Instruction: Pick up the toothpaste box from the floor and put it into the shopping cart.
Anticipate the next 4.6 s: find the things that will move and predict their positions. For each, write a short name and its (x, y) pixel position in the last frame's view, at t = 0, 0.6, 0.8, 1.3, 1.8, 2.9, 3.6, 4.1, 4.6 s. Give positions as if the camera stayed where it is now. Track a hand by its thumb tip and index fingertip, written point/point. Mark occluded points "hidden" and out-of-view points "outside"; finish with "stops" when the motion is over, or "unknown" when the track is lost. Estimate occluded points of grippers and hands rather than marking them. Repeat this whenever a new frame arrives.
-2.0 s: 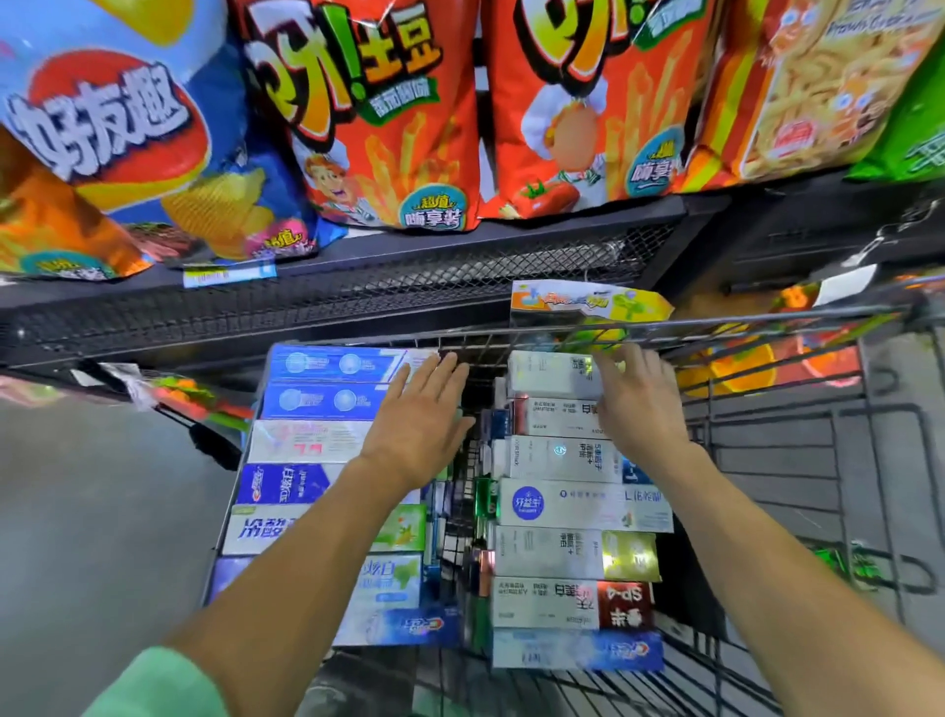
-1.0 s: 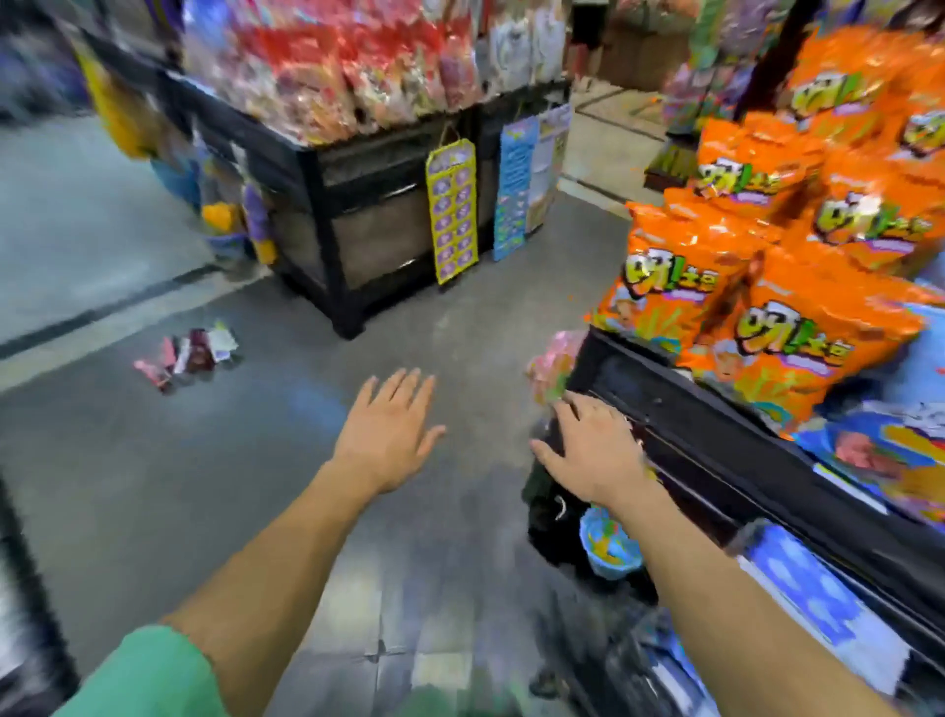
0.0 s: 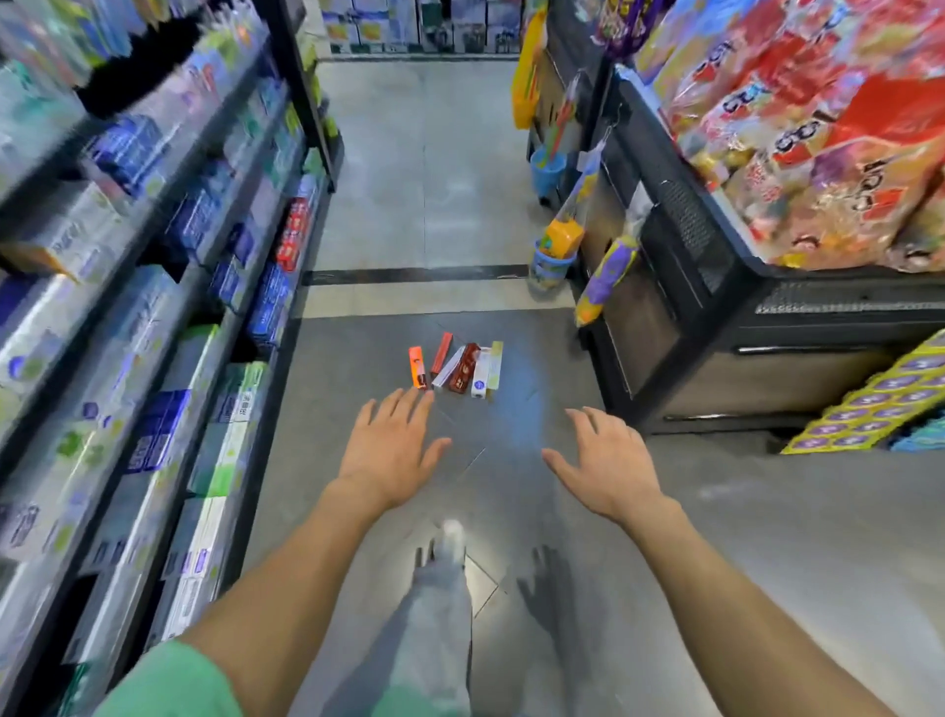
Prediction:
white toothpaste box with blue round logo: (481, 373) (481, 373) (481, 373) (481, 373) (484, 372) (497, 324) (592, 121) (740, 204) outside
yellow and white toothpaste box: (495, 365) (495, 365) (495, 365) (495, 365) (504, 369) (525, 324) (649, 126) (789, 267) outside
left hand: (444, 430)/(428, 384) (470, 300)/(458, 294) (478, 334)/(466, 328) (477, 370)/(472, 354) (487, 376)/(479, 361) (508, 318)/(497, 325) (603, 107)/(588, 116) (746, 194)/(737, 206) outside
right hand: (546, 447)/(571, 409) (518, 309)/(535, 300) (509, 339)/(522, 331) (488, 372)/(499, 366) (503, 375)/(504, 378) (520, 319)/(519, 331) (640, 116)/(632, 129) (772, 247)/(759, 273) outside

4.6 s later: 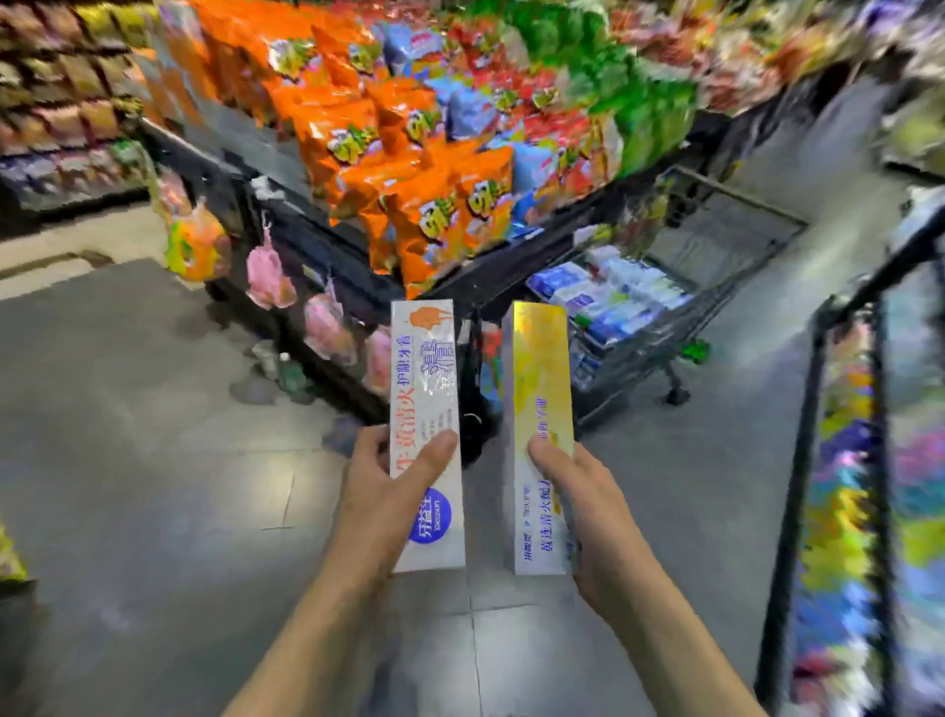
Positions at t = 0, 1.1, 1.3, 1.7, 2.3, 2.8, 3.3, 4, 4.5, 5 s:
white toothpaste box with blue round logo: (427, 432) (710, 251) (727, 241) (704, 222) (642, 238) (624, 251) (625, 251) (625, 251) hidden hidden
yellow and white toothpaste box: (539, 438) (780, 257) (791, 249) (767, 216) (706, 217) (679, 232) (641, 251) (665, 226) hidden hidden
left hand: (453, 436)/(423, 427) (729, 265)/(707, 256) (742, 255)/(724, 244) (714, 233)/(702, 228) (652, 245)/(633, 245) (626, 260)/(611, 250) (611, 253)/(593, 258) (622, 254)/(598, 263) (655, 387)/(623, 417) (599, 693)/outside
right hand: (527, 442)/(514, 444) (746, 269)/(756, 274) (760, 263)/(769, 263) (744, 234)/(748, 234) (699, 236)/(703, 233) (693, 252)/(683, 242) (656, 263)/(637, 255) (631, 244)/(610, 240) (627, 338)/(586, 333) (504, 563)/(440, 581)

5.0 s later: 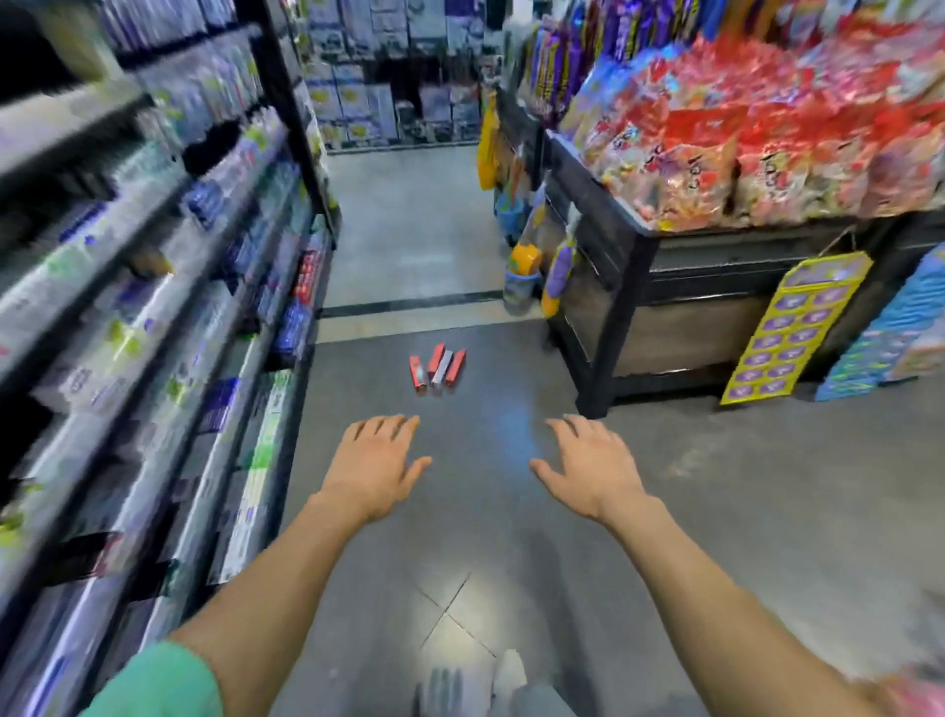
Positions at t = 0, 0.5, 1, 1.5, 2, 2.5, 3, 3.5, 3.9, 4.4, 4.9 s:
blue and white Crest toothpaste box: (442, 368) (442, 368) (442, 368) (442, 368) (442, 368) (442, 368) (447, 363) (459, 363) (470, 302) (496, 160) (555, 146)
red Canban toothpaste box: (455, 367) (455, 367) (455, 367) (455, 367) (455, 367) (461, 370) (478, 364) (481, 360) (491, 300) (525, 158) (573, 142)
left hand: (429, 452)/(417, 412) (450, 301)/(432, 298) (443, 264)/(430, 263) (441, 315)/(430, 317) (441, 364)/(433, 361) (442, 365)/(434, 361) (455, 367)/(444, 363) (462, 354)/(457, 358) (470, 290)/(471, 296) (503, 145)/(501, 152) (563, 132)/(566, 138)
right hand: (533, 459)/(552, 419) (510, 310)/(523, 295) (489, 264)/(499, 256) (470, 313)/(477, 309) (455, 365)/(464, 362) (455, 365)/(464, 368) (476, 361)/(480, 364) (479, 357)/(481, 360) (485, 296)/(487, 301) (515, 150)/(519, 162) (562, 132)/(577, 143)

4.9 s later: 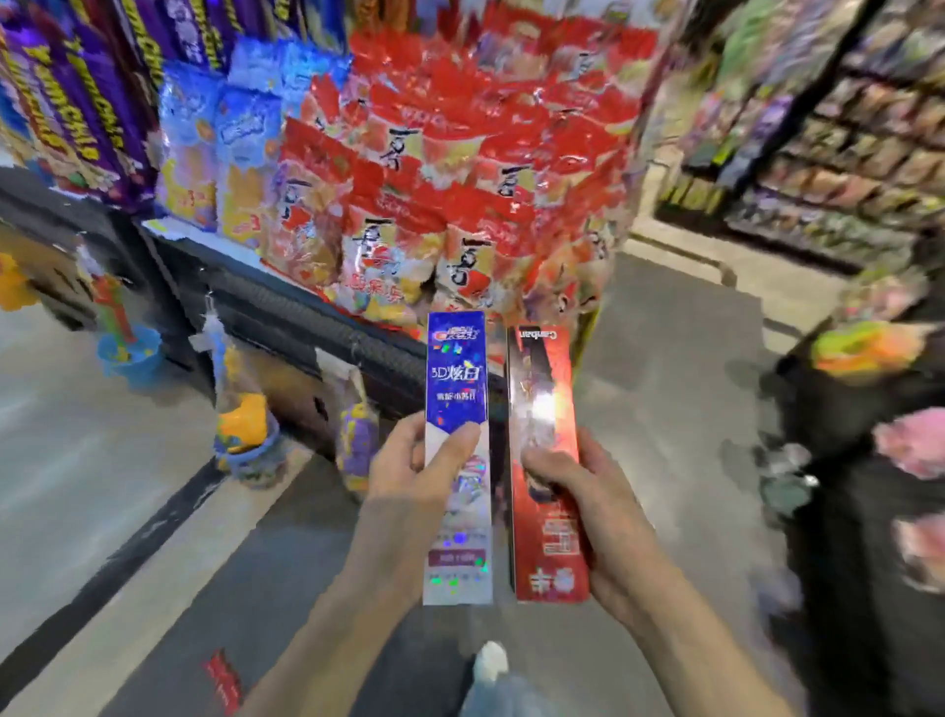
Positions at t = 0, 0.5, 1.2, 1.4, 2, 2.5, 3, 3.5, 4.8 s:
blue and white Crest toothpaste box: (458, 458) outside hidden hidden hidden hidden outside outside outside
red Canban toothpaste box: (546, 463) outside hidden hidden hidden hidden hidden hidden outside
left hand: (478, 432)/(466, 423) outside unknown
right hand: (518, 464)/(518, 435) outside unknown

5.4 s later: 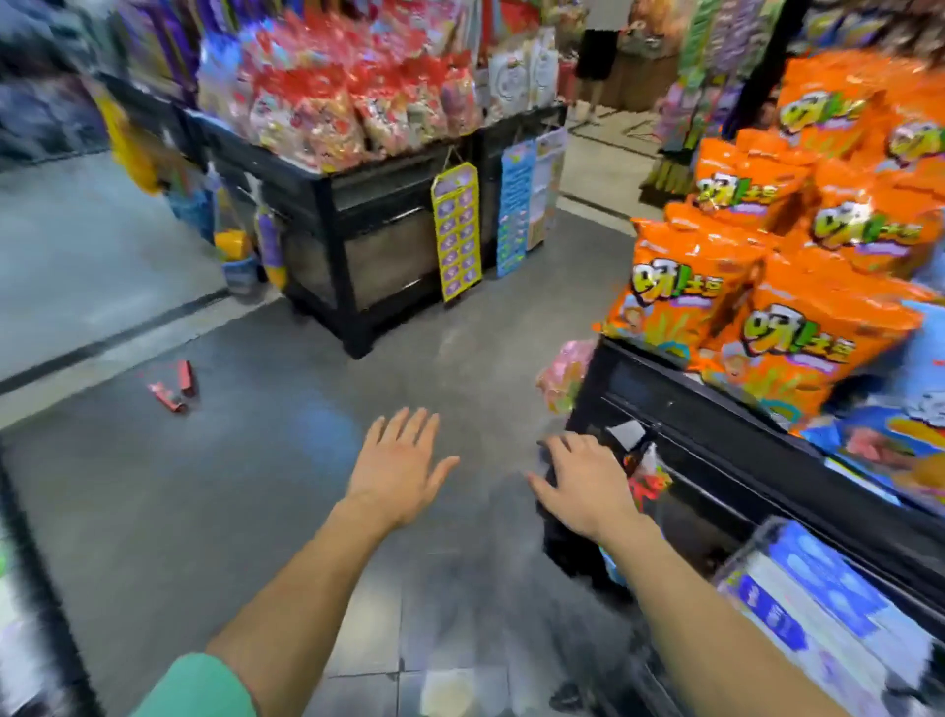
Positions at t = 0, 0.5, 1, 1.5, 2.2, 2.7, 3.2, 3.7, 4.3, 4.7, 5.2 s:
red Canban toothpaste box: (167, 398) (167, 398) (167, 398) (167, 398) (167, 398) (167, 398) (171, 395) (161, 369) (90, 198) (90, 97) (151, 82)
red Canban toothpaste box: (186, 377) (186, 377) (186, 377) (186, 377) (186, 377) (187, 375) (199, 378) (195, 359) (133, 200) (142, 114) (187, 116)
left hand: (454, 452)/(432, 412) (197, 368)/(168, 356) (79, 294)/(54, 305) (45, 268)/(36, 289) (126, 360)/(112, 365) (156, 391)/(141, 392) (177, 386)/(161, 398) (170, 365)/(157, 370) (102, 193)/(90, 199) (104, 94)/(96, 99) (153, 72)/(177, 86)
right hand: (527, 470)/(542, 450) (265, 350)/(276, 334) (152, 281)/(159, 264) (118, 259)/(133, 251) (157, 345)/(169, 338) (175, 375)/(188, 366) (197, 375)/(195, 375) (191, 355)/(190, 355) (115, 188)/(125, 196) (124, 94)/(135, 110) (174, 90)/(180, 104)

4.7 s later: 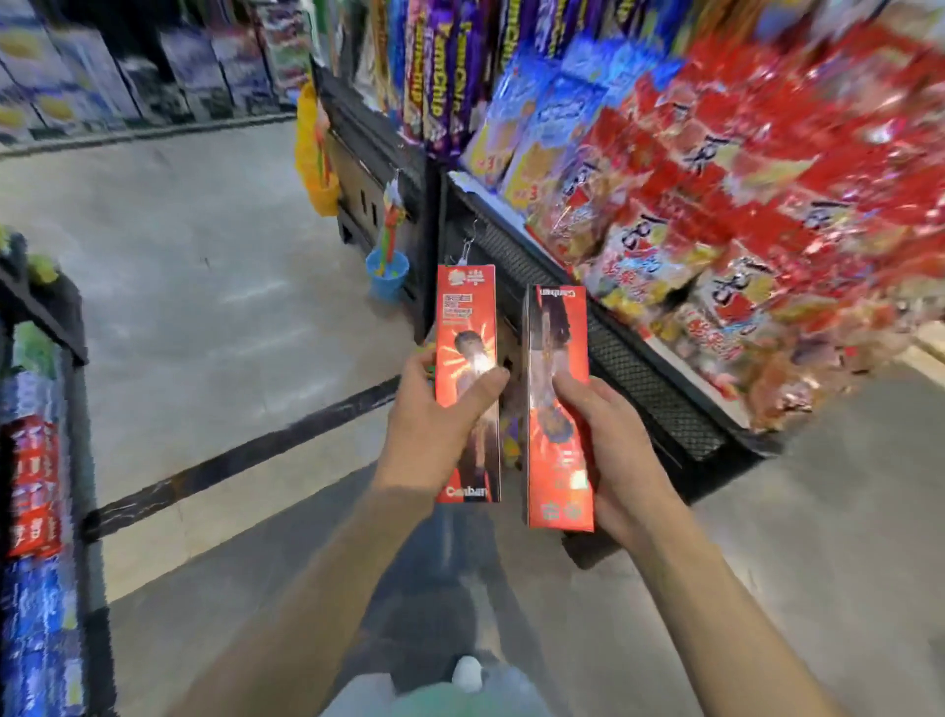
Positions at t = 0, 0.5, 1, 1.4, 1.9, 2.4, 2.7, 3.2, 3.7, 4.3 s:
red Canban toothpaste box: (467, 384) outside hidden hidden hidden hidden hidden hidden hidden hidden
red Canban toothpaste box: (558, 408) outside hidden hidden hidden hidden hidden hidden hidden hidden
left hand: (500, 374)/(460, 360) outside unknown
right hand: (548, 376)/(535, 385) outside unknown

